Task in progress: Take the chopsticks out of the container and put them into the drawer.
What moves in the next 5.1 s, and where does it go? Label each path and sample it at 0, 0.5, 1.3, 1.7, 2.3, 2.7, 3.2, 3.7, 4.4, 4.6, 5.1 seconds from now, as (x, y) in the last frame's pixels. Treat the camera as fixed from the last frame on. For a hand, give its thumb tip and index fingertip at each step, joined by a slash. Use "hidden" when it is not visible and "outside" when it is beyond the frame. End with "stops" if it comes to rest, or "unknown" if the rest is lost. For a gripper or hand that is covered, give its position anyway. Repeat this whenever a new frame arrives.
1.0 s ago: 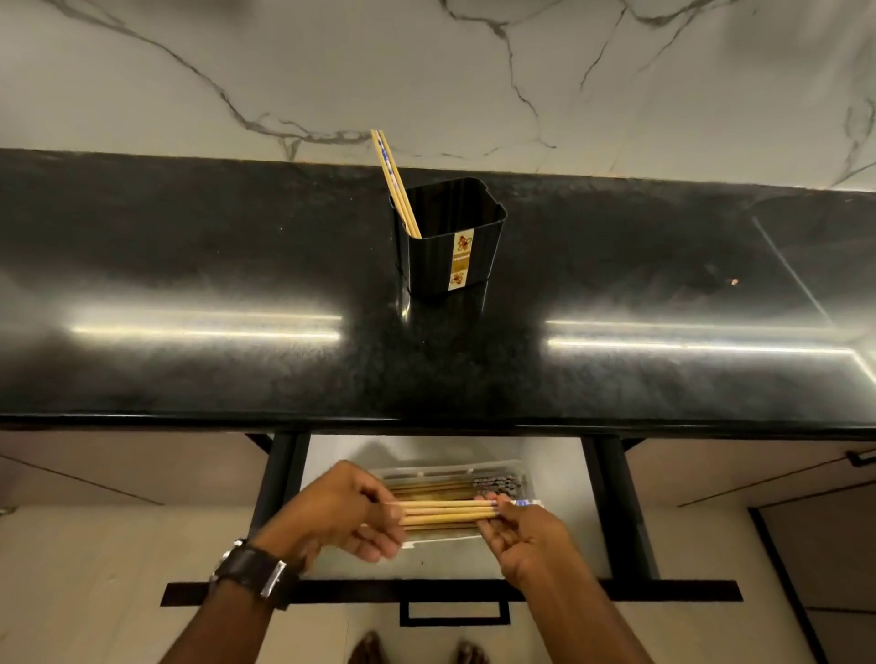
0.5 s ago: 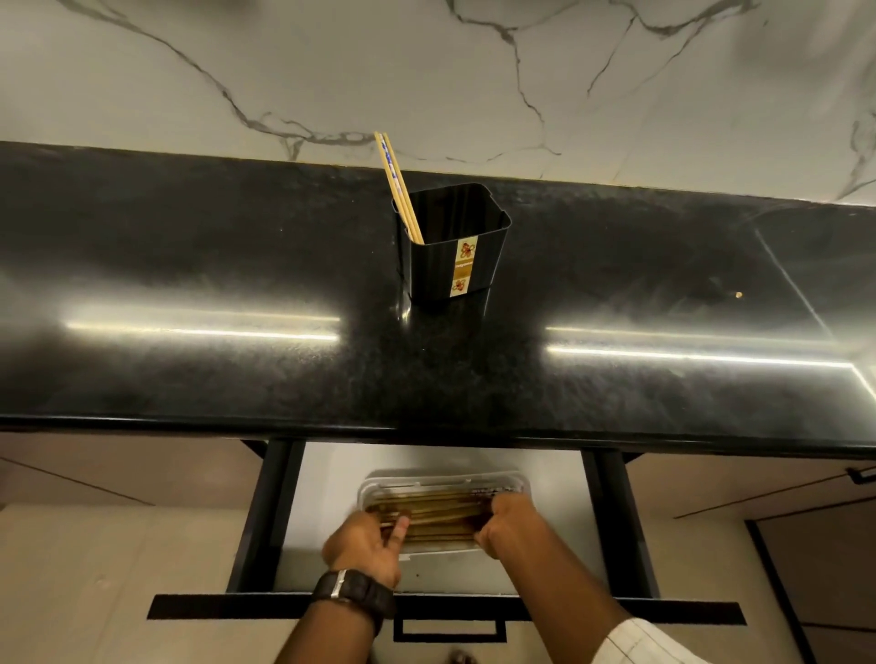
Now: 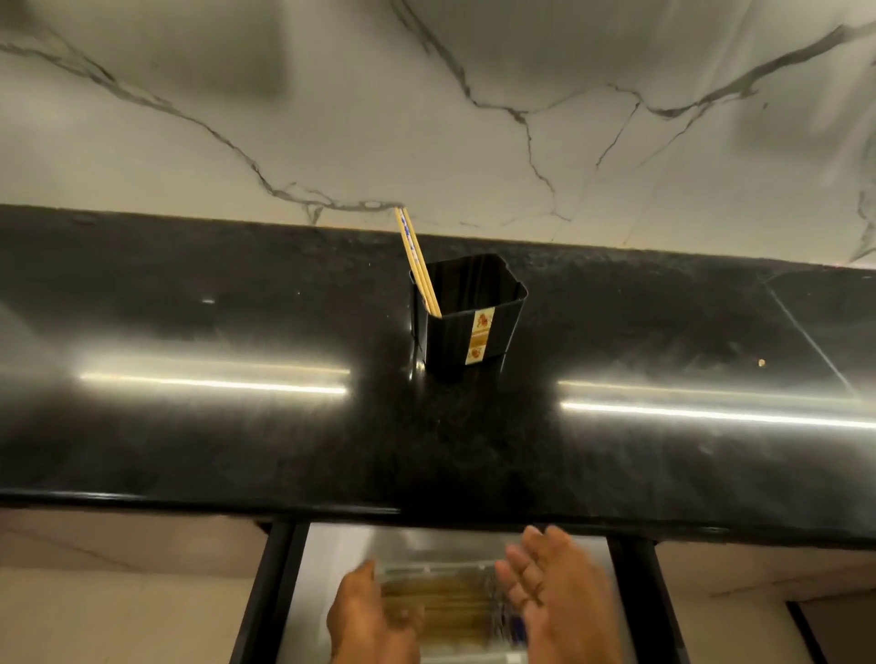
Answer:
bunch of wooden chopsticks with blue ends: (422, 270) (422, 270) (428, 196) (454, 359) (412, 432) (372, 454) (374, 519) (387, 578) (432, 596) (447, 600) (450, 587)
left hand: (374, 554)/(395, 575) (379, 361)/(384, 363) (401, 262)/(396, 232) (485, 359)/(504, 358) (383, 391)/(410, 376) (359, 424)/(376, 413) (357, 496)/(374, 483) (388, 569)/(399, 555) (400, 594)/(409, 578) (408, 605)/(421, 592) (405, 587)/(418, 592)
right hand: (522, 531)/(522, 521) (422, 234)/(432, 215) (424, 146)/(425, 121) (500, 246)/(499, 251) (589, 404)/(584, 391) (466, 530)/(460, 526) (494, 571)/(492, 552) (490, 607)/(490, 591) (507, 595)/(509, 593) (526, 607)/(519, 600) (507, 574)/(507, 580)

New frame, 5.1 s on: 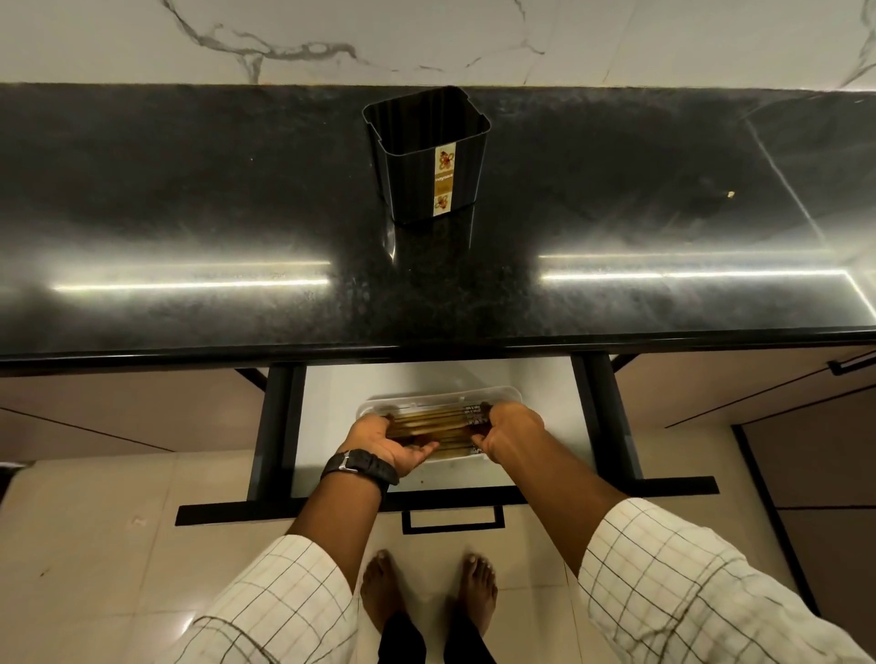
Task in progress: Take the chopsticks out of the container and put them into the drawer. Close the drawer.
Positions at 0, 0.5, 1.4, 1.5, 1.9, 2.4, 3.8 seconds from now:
white drawer with black frame and handle: (443, 433) (443, 433) (443, 433) (443, 433) (443, 433) (446, 421) (442, 377)
left hand: (392, 420)/(406, 426) (392, 396)/(406, 405) (405, 426)/(436, 433) (407, 458)/(438, 467) (391, 547)/(403, 535) (411, 505)/(424, 498) (411, 370)/(420, 375)
right hand: (483, 406)/(484, 412) (482, 412)/(475, 405) (501, 434)/(494, 432) (503, 460)/(493, 465) (524, 526)/(510, 525) (500, 497)/(492, 491) (485, 374)/(481, 373)

